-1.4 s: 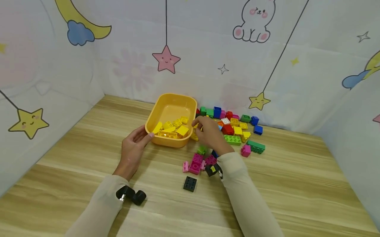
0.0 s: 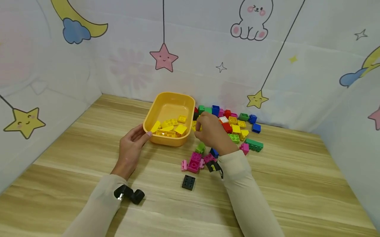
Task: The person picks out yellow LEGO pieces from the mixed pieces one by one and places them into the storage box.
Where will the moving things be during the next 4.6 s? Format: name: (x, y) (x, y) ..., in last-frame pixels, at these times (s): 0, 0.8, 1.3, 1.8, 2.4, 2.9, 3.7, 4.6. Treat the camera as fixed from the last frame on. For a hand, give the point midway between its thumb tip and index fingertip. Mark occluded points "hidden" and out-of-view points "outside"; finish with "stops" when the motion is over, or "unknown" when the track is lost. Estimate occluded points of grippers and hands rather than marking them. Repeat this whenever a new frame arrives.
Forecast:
small flat yellow brick: (195, 128) (185, 131) (183, 130) (183, 127) (177, 108) stops
small yellow brick: hidden hidden hidden hidden (201, 126) (205, 129) (197, 124) (184, 132)
right hand: (192, 133) (178, 131) (178, 130) (178, 132) (197, 124) (200, 135) (187, 125) (182, 136)

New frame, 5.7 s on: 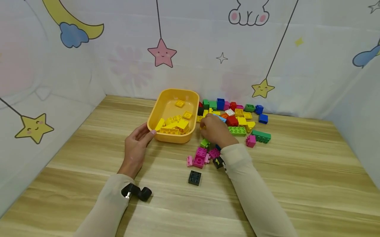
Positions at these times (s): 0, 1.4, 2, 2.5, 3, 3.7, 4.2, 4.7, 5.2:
yellow brick: (202, 123) (181, 125) (181, 125) (181, 125) (181, 125) (181, 125) hidden hidden hidden
square yellow brick: (242, 121) (242, 121) (242, 121) (240, 118) (234, 110) (186, 115) (179, 129) stops
right hand: (197, 130) (186, 124) (231, 118) (233, 122) (227, 110) (181, 117) (182, 126) (207, 112) (243, 125)

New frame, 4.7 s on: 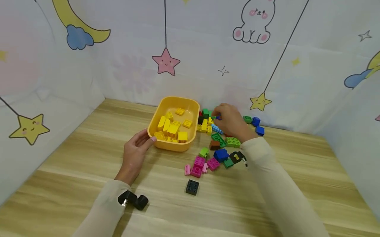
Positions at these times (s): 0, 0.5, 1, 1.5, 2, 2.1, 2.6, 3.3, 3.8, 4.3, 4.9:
curved yellow brick: (247, 137) (247, 137) (245, 132) (212, 119) (188, 127) (188, 129) (185, 133) stops
narrow yellow brick: (205, 124) (205, 124) (205, 124) (205, 124) (205, 124) (205, 124) (205, 124) (205, 124) (204, 122) (195, 126) hidden
right hand: (209, 120) (241, 134) (239, 132) (208, 120) (184, 129) (184, 131) (196, 123) (203, 131) (200, 122) (187, 128) (193, 121)

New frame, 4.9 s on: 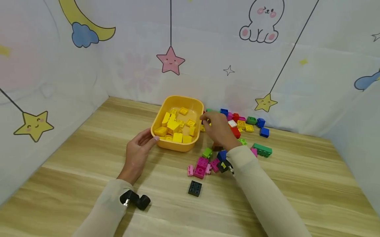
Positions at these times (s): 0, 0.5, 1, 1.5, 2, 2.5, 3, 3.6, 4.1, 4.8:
small yellow brick: hidden (207, 128) (210, 135) (205, 122) (190, 133) stops
small yellow brick: (202, 128) (202, 128) (202, 128) (202, 128) (204, 129) (205, 129) (207, 138) (208, 139) (205, 129) (195, 129)
right hand: (197, 121) (202, 129) (204, 138) (201, 122) (195, 124) (201, 130) (203, 138) (203, 140) (198, 130) (192, 130)

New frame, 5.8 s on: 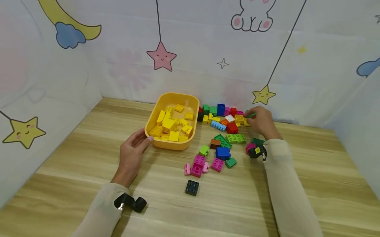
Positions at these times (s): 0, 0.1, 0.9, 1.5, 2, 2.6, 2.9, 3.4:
square golden yellow brick: (239, 118) (239, 118) (243, 118) (195, 113) (183, 135) stops
flat yellow brick: (246, 122) (246, 122) (246, 122) (246, 122) (246, 122) (246, 122) (247, 121) (247, 109)
right hand: (242, 118) (241, 118) (239, 117) (191, 116) (195, 118) (248, 116) (243, 121) (240, 110)

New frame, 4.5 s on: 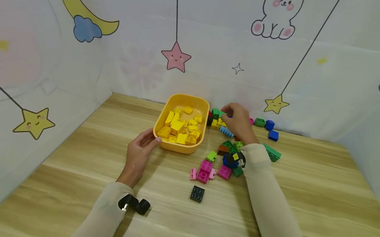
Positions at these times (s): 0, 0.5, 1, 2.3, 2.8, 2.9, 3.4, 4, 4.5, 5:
tiny yellow brick: (220, 122) (220, 121) (220, 122) (197, 119) hidden hidden hidden hidden hidden hidden
small yellow brick: (214, 123) (214, 123) (214, 123) (214, 123) (214, 123) (214, 123) (212, 128) (208, 114) (207, 113) hidden
right hand: (216, 114) (214, 121) (213, 122) (195, 116) (209, 119) (208, 121) (208, 124) (205, 115) (203, 115) (221, 121)

